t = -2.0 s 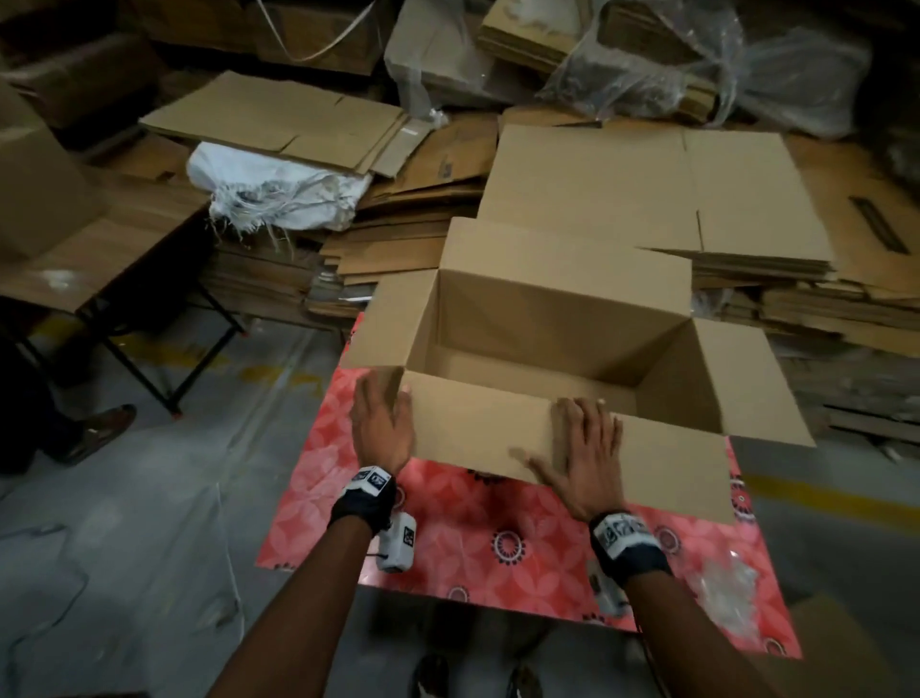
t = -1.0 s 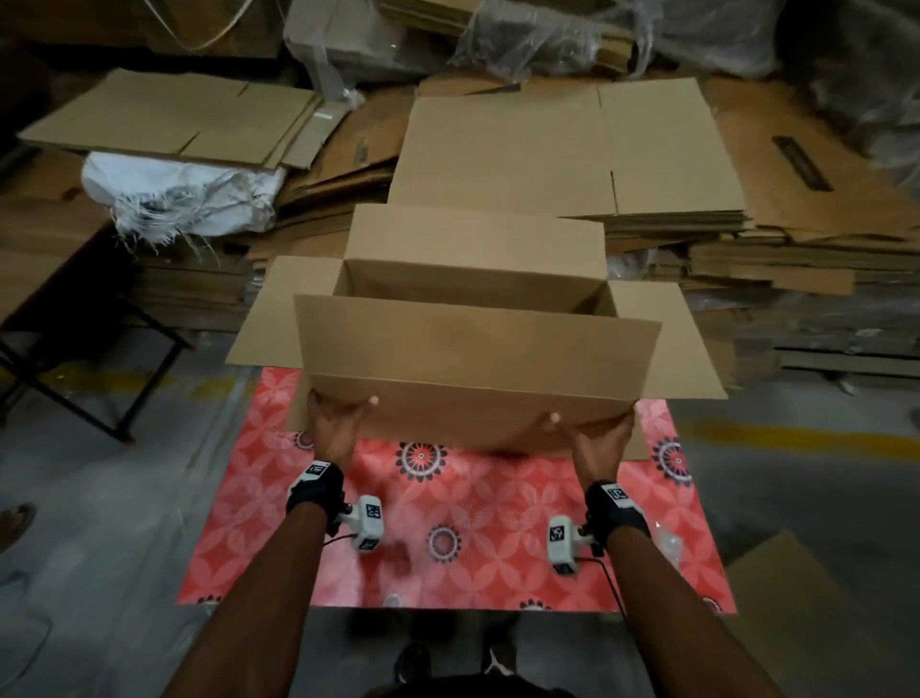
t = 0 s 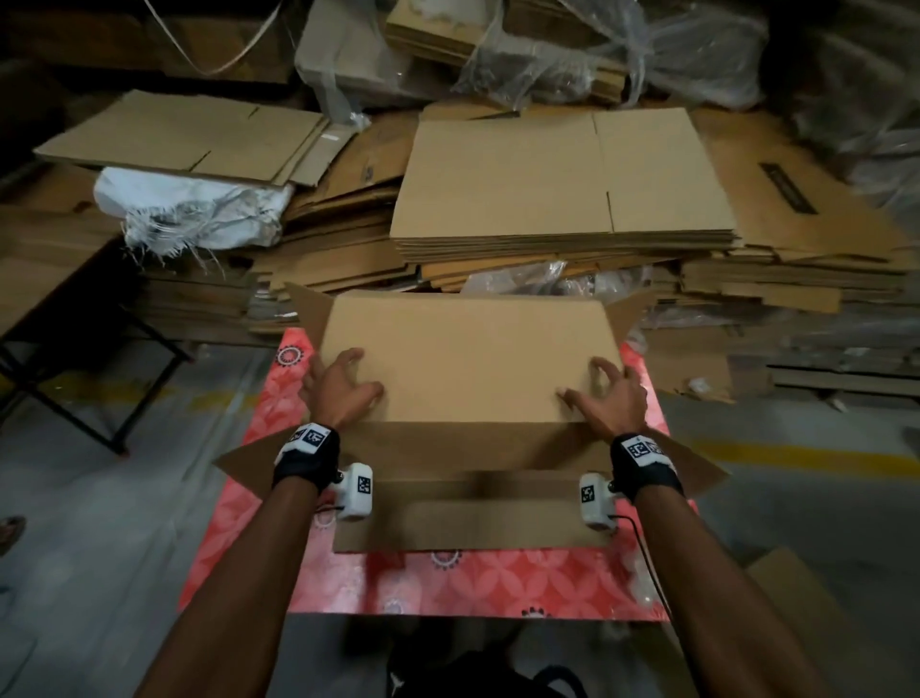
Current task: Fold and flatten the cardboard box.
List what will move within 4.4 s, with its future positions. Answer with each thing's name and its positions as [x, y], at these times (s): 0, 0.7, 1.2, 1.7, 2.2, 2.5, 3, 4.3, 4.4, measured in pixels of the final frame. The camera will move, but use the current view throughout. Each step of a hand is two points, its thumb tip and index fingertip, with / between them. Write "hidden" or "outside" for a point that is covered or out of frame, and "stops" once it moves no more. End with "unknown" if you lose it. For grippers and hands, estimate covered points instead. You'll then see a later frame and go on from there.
brown cardboard box: [471, 396] [467, 395] [465, 391] [461, 396] [458, 369] [447, 372] [388, 389] [428, 412] [427, 412]
left hand: [381, 391]/[364, 356] [427, 457]/[414, 396] [414, 471]/[448, 411] [395, 476]/[423, 397] [274, 412]/[257, 364] [260, 408]/[273, 405] [238, 468]/[169, 430] [402, 501]/[393, 493] [398, 488]/[398, 473]
right hand: [560, 388]/[591, 363] [537, 412]/[539, 392] [494, 466]/[507, 406] [451, 485]/[454, 401] [451, 428]/[434, 380] [435, 420]/[417, 387] [349, 467]/[351, 427] [511, 535]/[511, 482] [503, 513]/[505, 466]

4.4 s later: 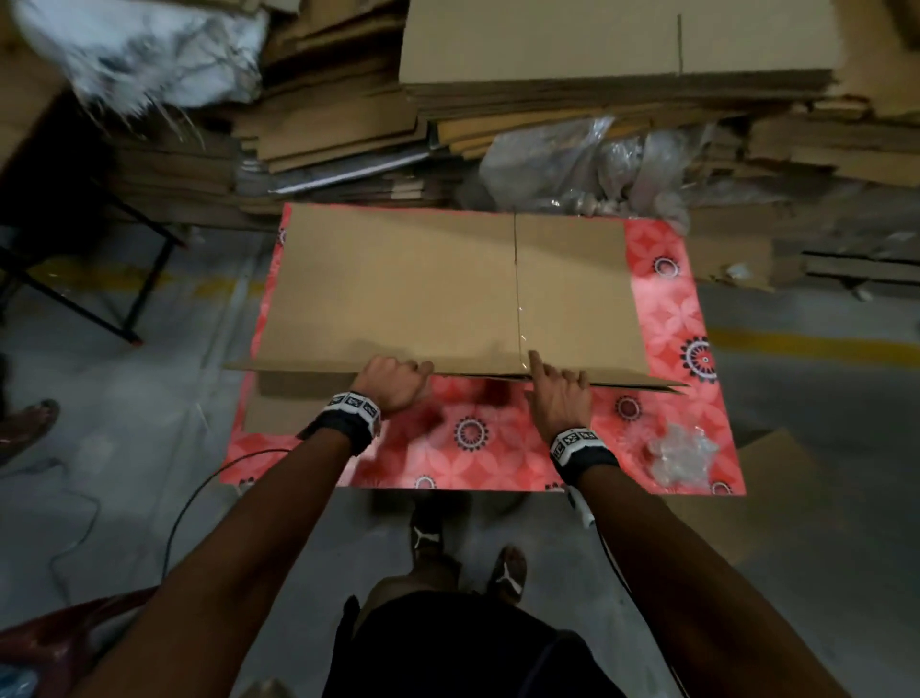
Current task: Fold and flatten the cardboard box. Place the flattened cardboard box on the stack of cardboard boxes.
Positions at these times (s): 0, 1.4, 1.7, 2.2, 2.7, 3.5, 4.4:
brown cardboard box: [453, 299] outside outside outside outside outside outside
left hand: [426, 377]/[425, 362] outside outside outside [507, 67]/[532, 34] [517, 98]/[531, 51] [875, 379]/[878, 368]
right hand: [531, 400]/[534, 355] outside outside outside [686, 69]/[676, 36] [684, 89]/[680, 53] [915, 439]/[912, 424]

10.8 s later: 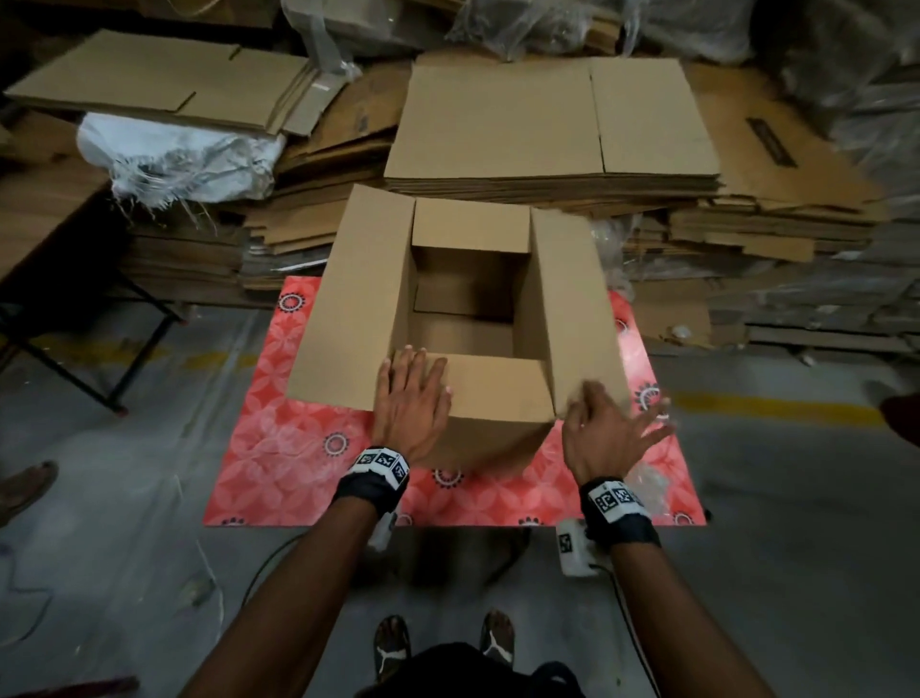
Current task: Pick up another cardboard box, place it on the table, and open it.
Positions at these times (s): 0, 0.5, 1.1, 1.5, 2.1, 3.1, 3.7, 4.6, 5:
brown cardboard box: [467, 319] [451, 318] [414, 322] [409, 311] [413, 325] [406, 316] [422, 319] stops
left hand: [448, 388]/[440, 359] [425, 416]/[437, 381] [410, 419]/[436, 358] [317, 340]/[316, 351] [321, 411]/[301, 394] [429, 387]/[456, 349] [489, 404]/[479, 350] [366, 329]/[334, 315] [345, 371]/[264, 375]
right hand: [581, 405]/[584, 389] [540, 416]/[524, 371] [413, 437]/[445, 364] [382, 415]/[424, 370] [343, 405]/[380, 379] [517, 334]/[523, 328] [538, 367]/[589, 350] [512, 343]/[581, 297] [509, 384]/[584, 364]

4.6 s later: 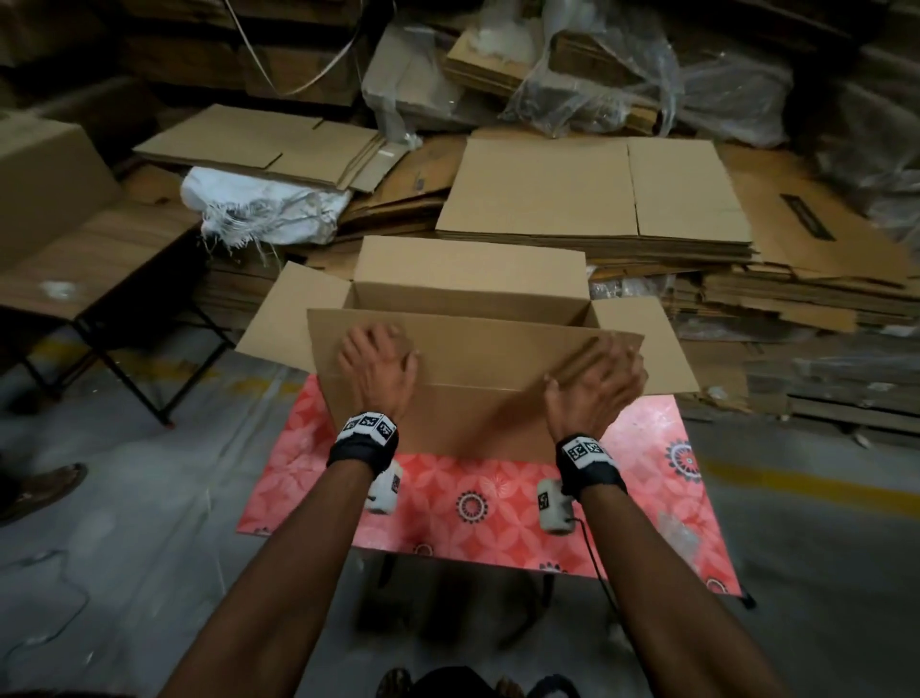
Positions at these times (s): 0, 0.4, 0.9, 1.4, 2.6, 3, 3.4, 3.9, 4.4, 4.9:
brown cardboard box: [471, 350] [467, 349] [468, 347] [491, 319] [498, 380] [500, 383] [500, 385] [511, 350] [501, 332] [517, 336]
strip of clear packing tape: hidden hidden hidden hidden [494, 449] [496, 450] [494, 451] [510, 358] [503, 280] [515, 291]
left hand: [413, 355]/[387, 340] [388, 393]/[316, 390] [373, 432]/[350, 414] [366, 346]/[349, 316] [379, 418]/[358, 403] [385, 434]/[360, 412] [383, 441]/[362, 418] [401, 356]/[368, 330] [382, 308]/[363, 274] [396, 303]/[370, 277]
right hand: [545, 380]/[612, 341] [539, 422]/[614, 409] [552, 445]/[600, 429] [586, 383]/[635, 359] [585, 435]/[663, 411] [594, 464]/[636, 454] [588, 473]/[625, 466] [599, 384]/[660, 355] [605, 303]/[633, 283] [522, 313]/[535, 299]

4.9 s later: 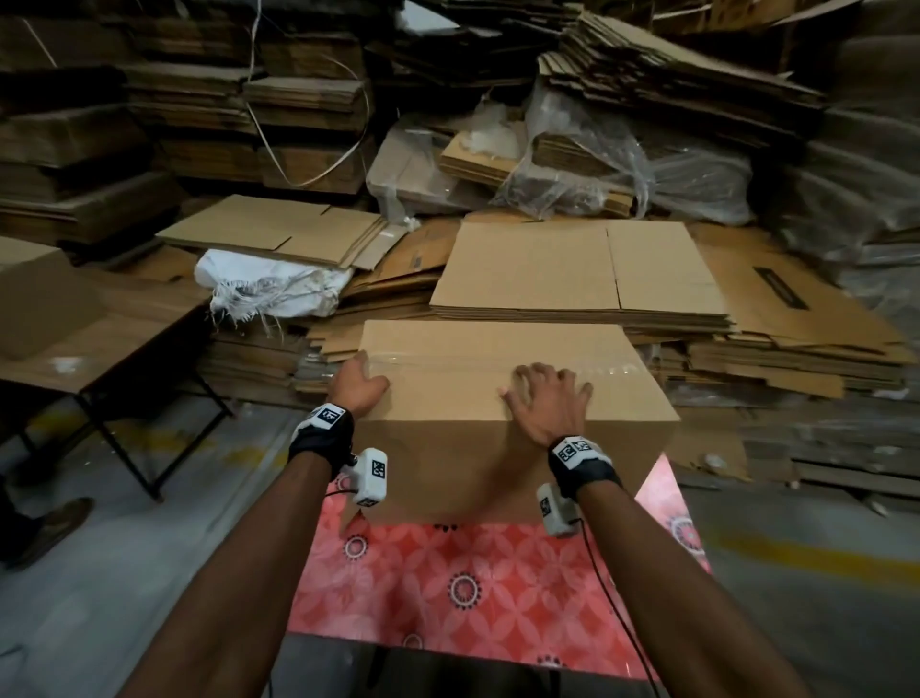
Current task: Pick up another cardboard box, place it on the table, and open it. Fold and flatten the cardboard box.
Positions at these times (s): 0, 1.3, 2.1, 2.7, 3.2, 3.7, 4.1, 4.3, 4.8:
brown cardboard box: [503, 410] [530, 445] [525, 445] [526, 440] [535, 446] [538, 449] [533, 469] stops
strip of clear packing tape: [500, 367] [529, 417] [521, 416] [520, 414] [538, 412] [544, 414] [546, 438] [549, 438] [557, 440]
left hand: [387, 379]/[363, 355] [409, 492]/[409, 470] [410, 493]/[418, 495] [402, 450]/[409, 450] [434, 471]/[426, 450] [439, 485]/[401, 443] [406, 483]/[399, 434] [442, 499]/[418, 452] [442, 503]/[414, 454]
right hand: [507, 389]/[520, 374] [423, 488]/[435, 440] [429, 503]/[437, 438] [422, 473]/[425, 428] [454, 444]/[444, 439] [458, 449]/[454, 438] [438, 461]/[431, 454] [456, 458]/[439, 445] [464, 427]/[463, 441]

